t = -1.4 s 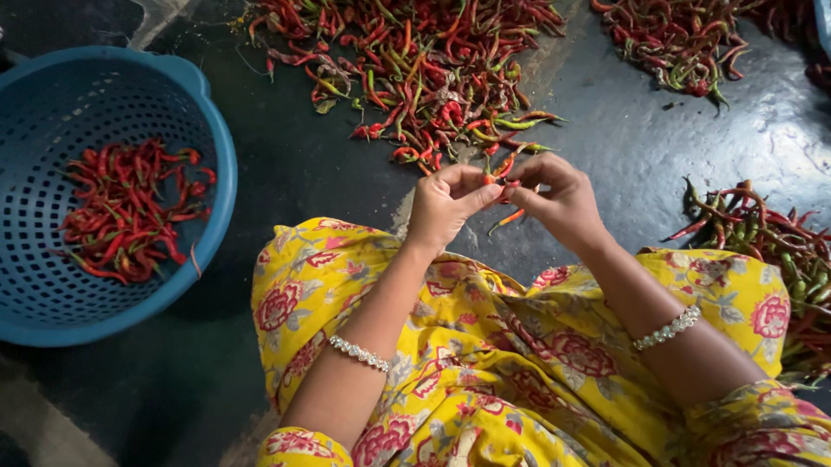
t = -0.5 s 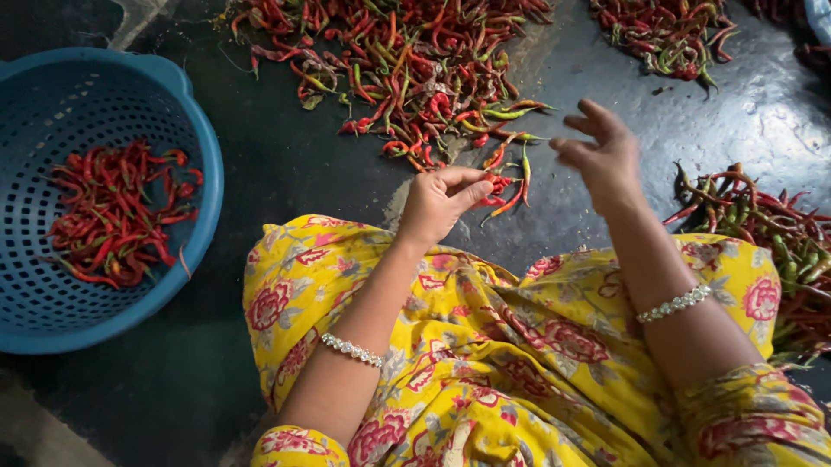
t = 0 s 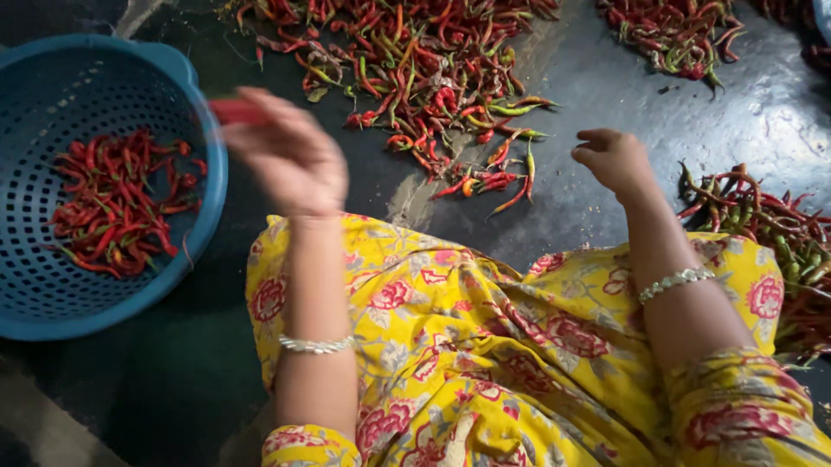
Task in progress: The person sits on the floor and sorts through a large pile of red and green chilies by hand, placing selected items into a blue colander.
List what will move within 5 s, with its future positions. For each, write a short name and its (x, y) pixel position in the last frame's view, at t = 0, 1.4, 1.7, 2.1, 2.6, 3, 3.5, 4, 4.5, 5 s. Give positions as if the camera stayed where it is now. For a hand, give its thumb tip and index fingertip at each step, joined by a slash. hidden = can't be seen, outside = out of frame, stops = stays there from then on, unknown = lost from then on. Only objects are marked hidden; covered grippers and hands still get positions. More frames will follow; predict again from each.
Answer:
red chili with stem: hidden (427, 154) (454, 163) (439, 160) (424, 169) (434, 167) (375, 144) hidden hidden hidden
thin orange chili: (512, 198) (553, 163) (557, 158) (563, 150) stops
curved red chili: hidden hidden hidden hidden hidden hidden hidden hidden (477, 132) (487, 170)
left hand: (222, 138)/(242, 99) (451, 175)/(453, 177) (456, 171)/(452, 167) (432, 149)/(434, 146) (433, 148)/(428, 149) (434, 142)/(440, 140) (362, 116)/(379, 133) (155, 208)/(194, 128) (180, 164)/(217, 101) (457, 151)/(483, 167)
right hand: (577, 154)/(583, 137) (568, 127)/(570, 123) (554, 161)/(549, 143) (511, 171)/(513, 162) (492, 161)/(487, 150) (518, 173)/(512, 163) (555, 98)/(546, 88) (421, 163)/(397, 142) (491, 138)/(485, 129) (498, 145)/(485, 139)

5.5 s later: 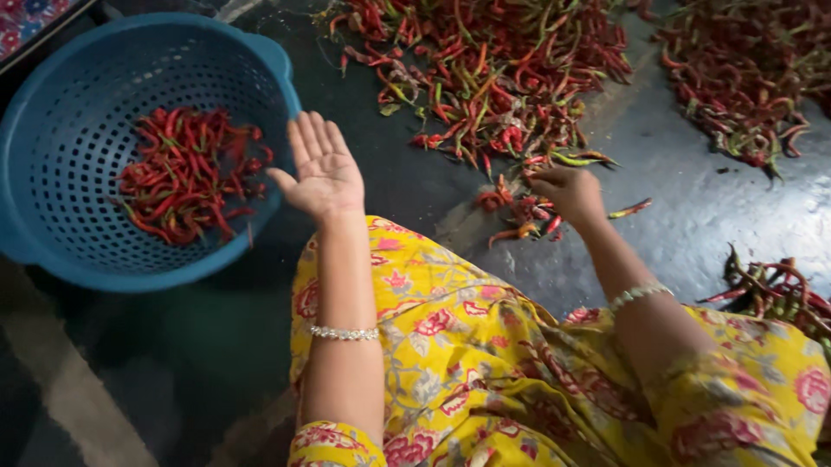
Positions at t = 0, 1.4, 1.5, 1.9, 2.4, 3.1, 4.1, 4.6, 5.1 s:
bunch of green and red chilies: hidden hidden hidden hidden hidden hidden hidden (673, 136) (647, 197)
left hand: (267, 166)/(299, 113) (501, 163)/(507, 154) (503, 164)/(508, 156) (510, 167)/(509, 162) (498, 187)/(491, 175) (490, 191)/(491, 184) (489, 190)/(493, 182) stops
right hand: (536, 185)/(537, 173) (520, 180)/(520, 190) (524, 178)/(521, 187) (527, 190)/(518, 195) (567, 200)/(561, 209) (590, 171)/(582, 158) (676, 145)/(677, 131) (683, 153)/(682, 141) (638, 217)/(641, 198)

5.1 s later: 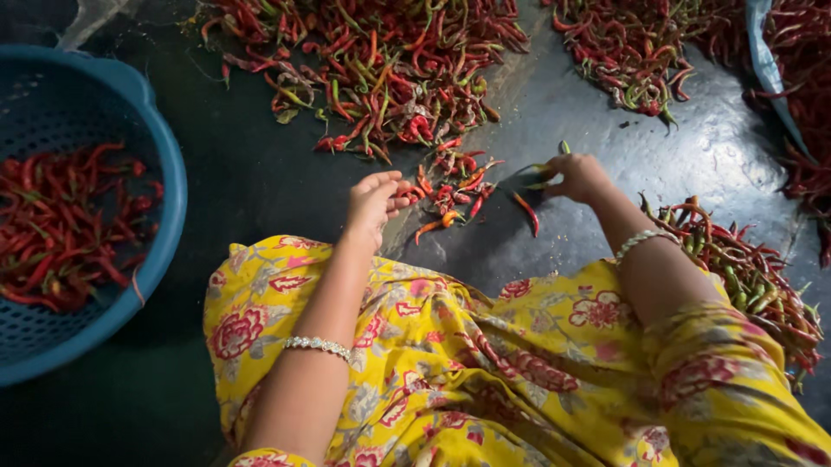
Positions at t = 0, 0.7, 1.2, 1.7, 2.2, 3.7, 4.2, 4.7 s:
bunch of green and red chilies: (552, 166) (547, 159) (480, 197) (428, 231) (559, 128) (557, 149) hidden hidden
dark-topped red chili: (527, 211) (544, 191) hidden hidden hidden hidden hidden hidden
green chili: (569, 164) (569, 164) (569, 164) (569, 164) hidden (567, 133) hidden hidden
left hand: (394, 183)/(398, 176) (390, 182)/(394, 175) (384, 185)/(388, 176) (379, 183)/(383, 173) (384, 178)/(388, 170) (393, 181)/(397, 173) (391, 179)/(395, 170) (377, 177)/(376, 166)
right hand: (548, 187)/(547, 167) (530, 172)/(532, 176) (489, 192)/(484, 185) (431, 238)/(411, 228) (539, 140)/(559, 120) (561, 152)/(531, 143) unknown

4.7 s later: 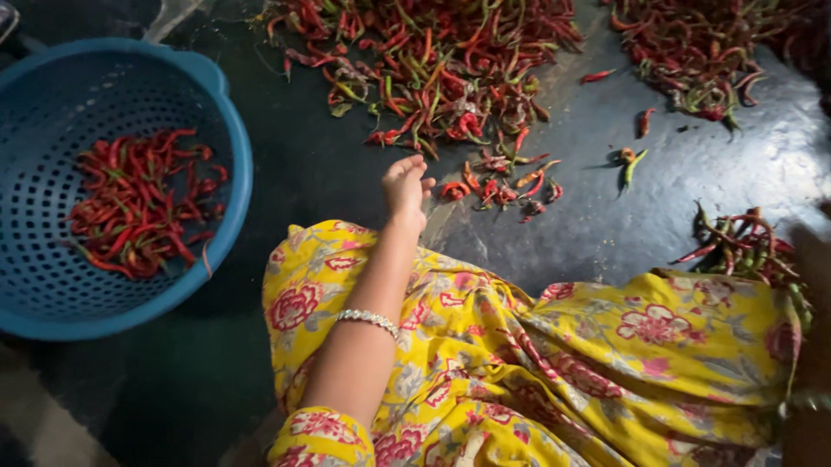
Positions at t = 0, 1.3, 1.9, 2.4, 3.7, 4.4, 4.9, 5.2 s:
cluster of shriveled chili scraps: (504, 184) (504, 184) (653, 96) (637, 116) stops
slender red chili: hidden hidden hidden hidden (504, 195) (504, 195) (504, 195) (505, 176)
left hand: (421, 168)/(421, 157) (423, 170)/(424, 162) (427, 171)/(429, 164) (426, 170)/(429, 163) (413, 168)/(415, 157) (430, 171)/(436, 163) (434, 171)/(440, 165) (443, 172)/(446, 164)
right hand: (780, 217)/(794, 198) (515, 178)/(501, 160) (628, 130)/(628, 109) (582, 64)/(587, 40) (565, 201)/(554, 187) (540, 163)/(530, 159) (529, 178)/(535, 168) (511, 187)/(511, 178)

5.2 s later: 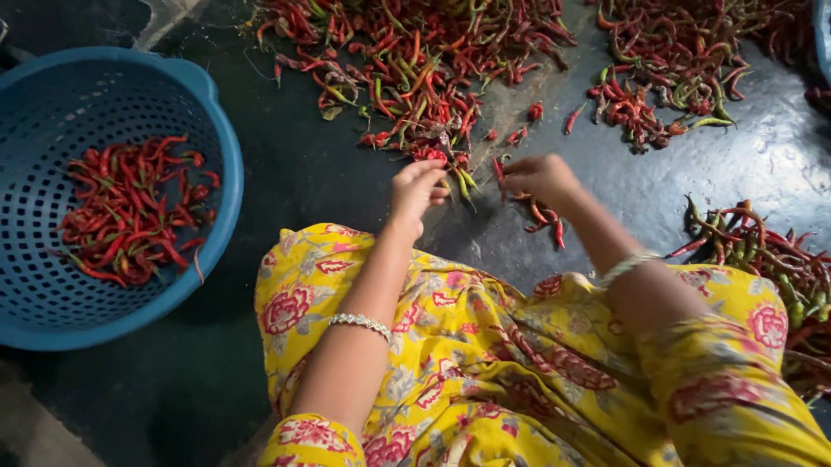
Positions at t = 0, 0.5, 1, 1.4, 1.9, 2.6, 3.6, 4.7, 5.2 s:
slender red chili: (500, 174) (471, 159) hidden hidden hidden hidden hidden hidden hidden
small red chili: hidden hidden hidden (564, 199) (559, 167) (195, 188) hidden hidden hidden
left hand: (439, 172)/(441, 164) (469, 172)/(470, 160) (191, 185)/(218, 137) (262, 131)/(312, 94) (467, 181)/(469, 174) (156, 215)/(178, 143) (169, 213)/(200, 141) (265, 140)/(304, 90) (279, 138)/(323, 94)
right hand: (507, 185)/(507, 176) (567, 149)/(553, 144) (560, 210)/(579, 182) (585, 188)/(591, 180) (566, 165)/(568, 166) (587, 172)/(571, 169) (553, 191)/(569, 181) (580, 169)/(568, 153) (586, 139)/(592, 124)

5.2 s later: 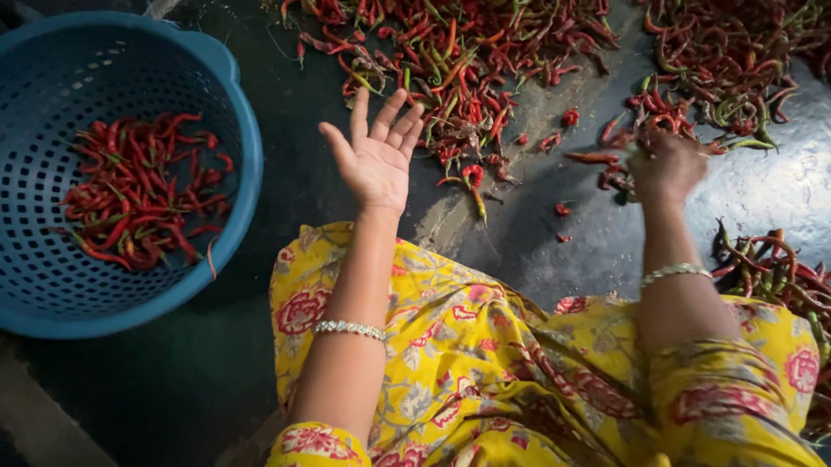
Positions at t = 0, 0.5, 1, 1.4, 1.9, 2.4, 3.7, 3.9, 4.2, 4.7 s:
plump curled red chili: (473, 174) (473, 174) (473, 174) (488, 201) (521, 195) (535, 189) (301, 134) (125, 192) hidden hidden
left hand: (318, 127)/(365, 84) (324, 129)/(373, 90) (328, 125)/(380, 90) (383, 126)/(410, 115) (506, 179)/(512, 162) (493, 155)/(504, 148) (361, 108)/(364, 96) (216, 153)/(232, 109) (316, 146)/(368, 102) (352, 136)/(409, 122)
right hand: (626, 151)/(634, 135) (481, 197)/(505, 189) (552, 166)/(549, 157) (487, 196)/(497, 191) (541, 169)/(522, 174) unknown

